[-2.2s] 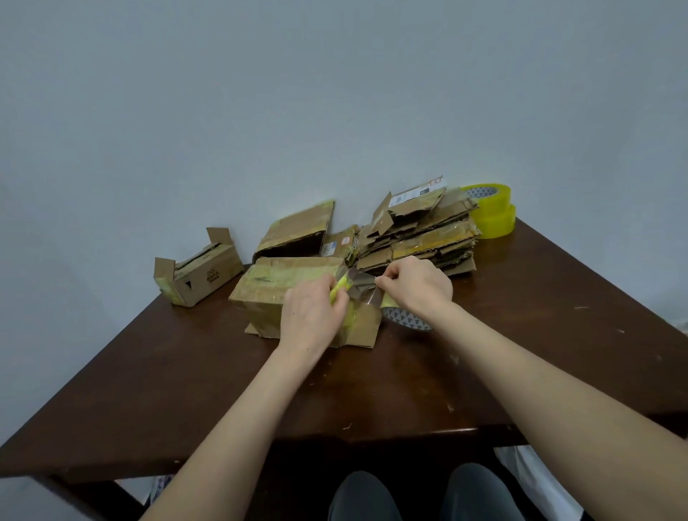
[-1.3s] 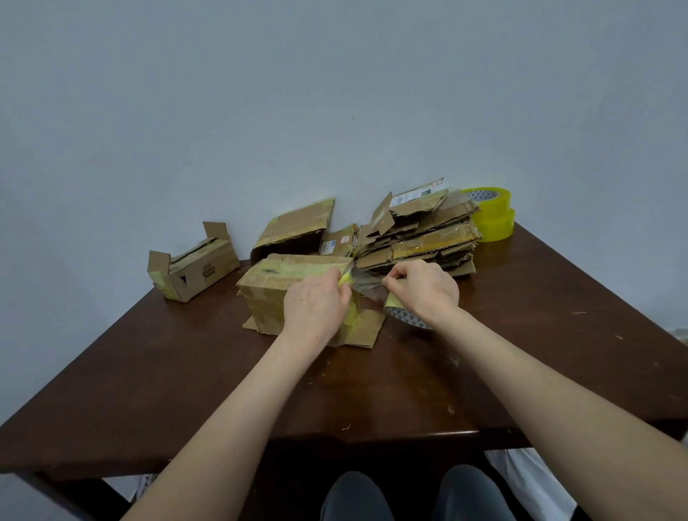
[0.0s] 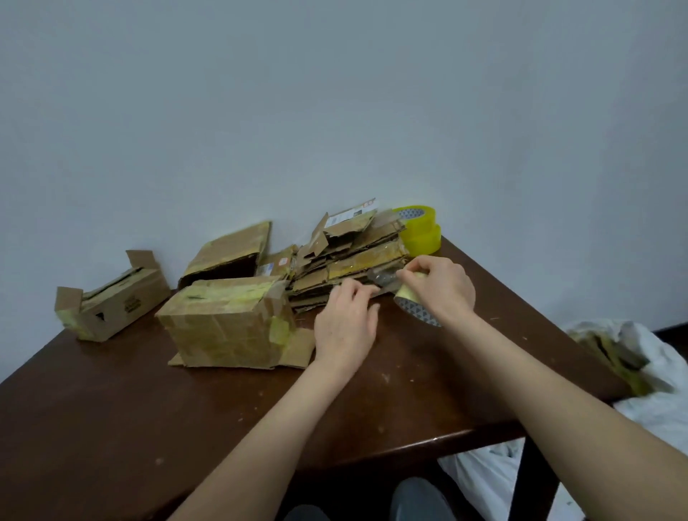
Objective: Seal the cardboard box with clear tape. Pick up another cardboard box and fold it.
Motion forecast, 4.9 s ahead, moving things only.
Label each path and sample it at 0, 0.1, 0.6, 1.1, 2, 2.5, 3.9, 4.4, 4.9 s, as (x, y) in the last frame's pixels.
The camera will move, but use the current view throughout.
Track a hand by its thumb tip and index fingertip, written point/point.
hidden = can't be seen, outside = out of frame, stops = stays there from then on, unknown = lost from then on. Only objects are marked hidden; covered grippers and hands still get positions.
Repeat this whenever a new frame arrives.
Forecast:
small cardboard box with white and black label: (228, 322) (228, 322) (228, 322) (228, 322) (229, 325) (88, 318) (77, 311) stops
roll of clear tape: (419, 305) (425, 307) (415, 300) (450, 317) stops
larger cardboard box with yellowed tape: (228, 252) (228, 252) (228, 252) (228, 252) (228, 252) (228, 252) (226, 253) (218, 242) (227, 292)
left hand: (378, 304)/(375, 288) (393, 281)/(389, 259) (401, 267)/(403, 275) (231, 243)/(238, 252) (193, 293)/(183, 310) outside (177, 263)/(164, 263) (165, 253)/(132, 260) (188, 323)/(153, 278)
right hand: (400, 265)/(404, 273) (406, 268)/(409, 275) (408, 272)/(423, 255) (357, 280)/(358, 274) (272, 290)/(278, 290) (156, 326)/(172, 274) (239, 235)/(256, 212) (252, 254)/(265, 246) (259, 335)/(264, 277)

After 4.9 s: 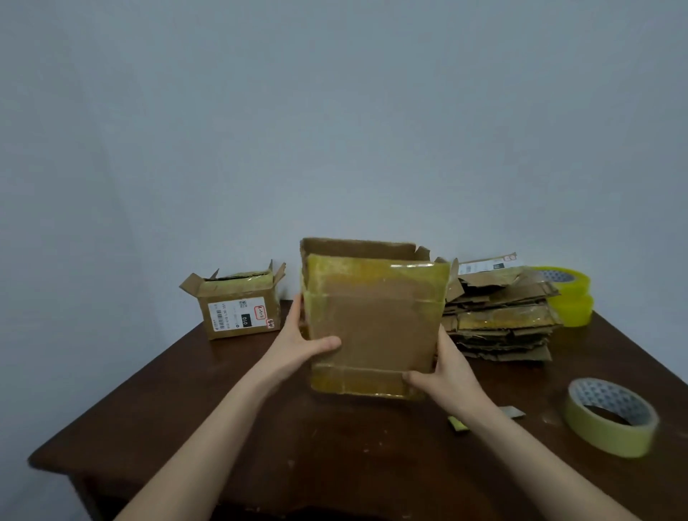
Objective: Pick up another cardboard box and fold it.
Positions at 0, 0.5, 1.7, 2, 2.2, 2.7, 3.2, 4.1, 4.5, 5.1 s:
roll of clear tape: (611, 417) (611, 417) (611, 417) (611, 417) (611, 417) (611, 417) (611, 417) (611, 417) (611, 417) (445, 285)
larger cardboard box with yellowed tape: (373, 320) (356, 359) (352, 319) (344, 338) (344, 343) (344, 352) (346, 356) (370, 357) (377, 357) (376, 354)
left hand: (347, 343)/(313, 292) (338, 366)/(309, 310) (310, 292)/(312, 304) (316, 305)/(294, 275) (317, 315)/(310, 307) (320, 301)/(319, 279) (320, 306)/(336, 296) (378, 313)/(381, 293) (385, 306)/(385, 296) (374, 304)/(380, 297)
right hand: (399, 371)/(412, 315) (381, 372)/(406, 308) (395, 290)/(400, 291) (378, 309)/(402, 266) (369, 319)/(376, 282) (375, 320)/(402, 275) (360, 335)/(361, 302) (384, 339)/(396, 288) (516, 368)/(519, 346) (462, 256)/(451, 252)

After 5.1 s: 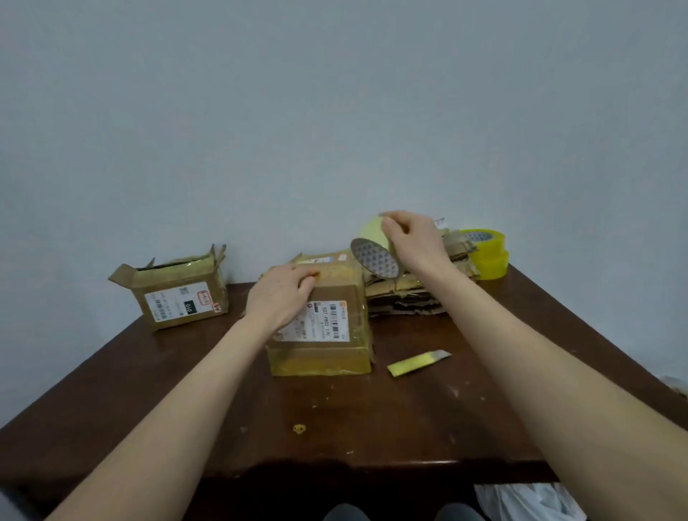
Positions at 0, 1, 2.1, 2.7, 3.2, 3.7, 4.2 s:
roll of clear tape: (377, 249) (295, 250) (294, 255) (330, 250) (374, 249) (379, 246) (426, 291)
larger cardboard box with yellowed tape: (317, 319) (313, 319) (313, 319) (319, 320) (328, 317) (338, 316) (342, 314)
left hand: (312, 272)/(318, 266) (250, 247)/(254, 261) (262, 296)/(266, 303) (301, 293)/(293, 262) (319, 295)/(309, 261) (368, 297)/(349, 255) (368, 289)/(352, 258)
right hand: (385, 218)/(377, 216) (274, 230)/(284, 223) (274, 238)/(287, 225) (303, 228)/(312, 217) (340, 236)/(342, 237) (382, 212)/(382, 234) (407, 260)/(423, 273)

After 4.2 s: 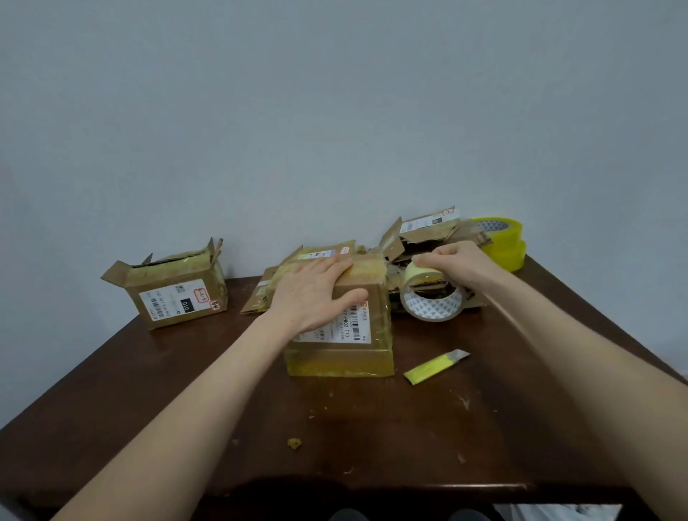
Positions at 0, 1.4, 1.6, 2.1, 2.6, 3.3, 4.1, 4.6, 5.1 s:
roll of clear tape: (433, 291) (411, 318) (412, 317) (411, 307) (414, 310) (413, 324) (411, 330) (406, 313) (448, 307)
yellow utility knife: (435, 366) (435, 366) (435, 366) (435, 363) (390, 366) (359, 282) (364, 284) (368, 284) (395, 336)
larger cardboard box with yellowed tape: (340, 318) (317, 318) (317, 318) (322, 310) stops
left hand: (368, 291)/(352, 255) (357, 299)/(362, 258) (361, 298)/(363, 257) (428, 363)/(423, 352) (393, 369)/(389, 362) (365, 281)/(357, 276) (361, 284)/(359, 277) (363, 281)/(364, 276) (400, 332)/(394, 328)
right hand: (412, 257)/(430, 271) (408, 300)/(413, 312) (406, 298)/(413, 308) (404, 286)/(411, 299) (407, 291)/(417, 304) (399, 290)/(416, 310) (399, 296)/(392, 293) (405, 276)/(400, 282) (449, 276)/(448, 279)

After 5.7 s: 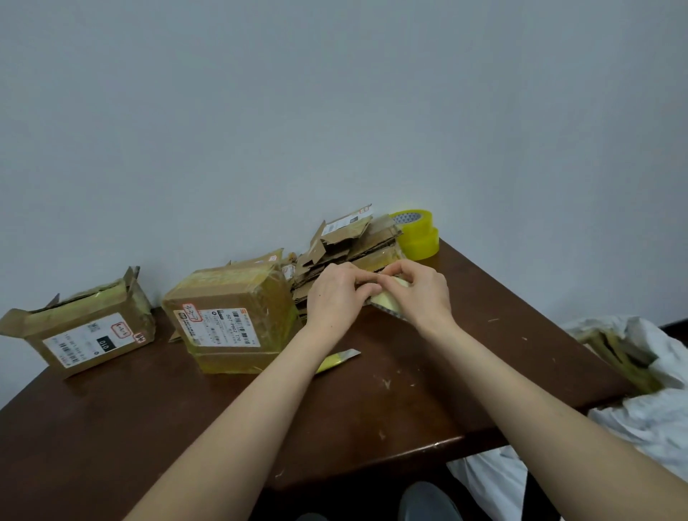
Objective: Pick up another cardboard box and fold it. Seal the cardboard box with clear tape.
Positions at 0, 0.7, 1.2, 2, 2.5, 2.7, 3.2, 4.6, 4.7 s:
roll of clear tape: (391, 298) (433, 330) stops
larger cardboard box with yellowed tape: (230, 319) (230, 319) (224, 321) (35, 408) (14, 393) stops
small cardboard box with white and blue label: (261, 259) (261, 259) (261, 259) (261, 259) (261, 259) (261, 259) (255, 285) (218, 365) (219, 365)
left hand: (379, 280)/(379, 272) (226, 235)/(238, 239) (201, 272)/(193, 294) outside (2, 386)/outside (76, 333)/(75, 317) (222, 296)/(224, 298) (159, 346)/(153, 327) (150, 339)/(154, 336)
right hand: (379, 275)/(380, 278) (342, 289)/(343, 283) (236, 272)/(276, 252) (63, 411)/(84, 369) (59, 400)/(76, 361) (135, 337)/(136, 319) (269, 262)/(283, 269) (211, 347)/(219, 317) (217, 331)/(221, 320)

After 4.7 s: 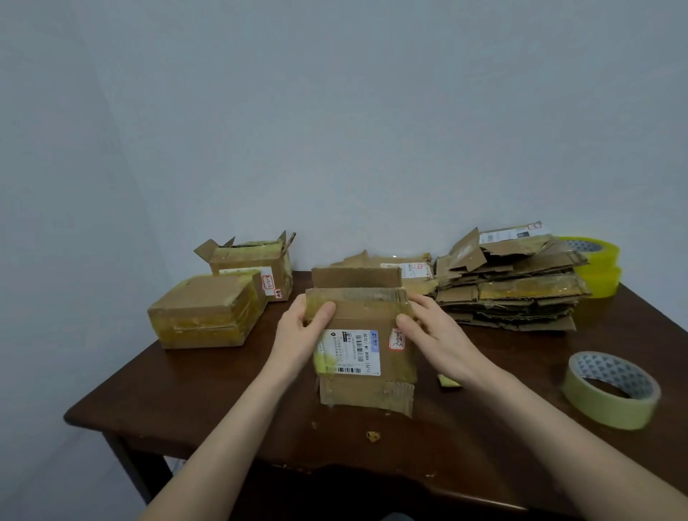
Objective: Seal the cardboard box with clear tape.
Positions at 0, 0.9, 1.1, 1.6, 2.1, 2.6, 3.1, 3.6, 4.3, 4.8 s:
roll of clear tape: (611, 390) (611, 390) (611, 390) (611, 390) (611, 390) (485, 297) (431, 285) (439, 289) (399, 292) (394, 286)
small cardboard box with white and blue label: (361, 342) (372, 353) (384, 351) (384, 352) (411, 350) (407, 347) (398, 349) stops
left hand: (336, 301)/(332, 299) (368, 320)/(365, 298) (384, 321)/(382, 299) (386, 327)/(387, 296) (418, 321)/(424, 298) (404, 326)/(423, 303) (402, 331)/(369, 284) (383, 325)/(381, 298) (370, 268)/(373, 283) (350, 275)/(354, 293)
right hand: (394, 312)/(388, 303) (378, 339)/(379, 309) (390, 333)/(390, 305) (390, 333)/(392, 299) (516, 347)/(522, 316) (500, 280)/(496, 266) (436, 246)/(428, 245) (445, 248)/(436, 246) (372, 258)/(382, 262) (369, 275)/(389, 259)

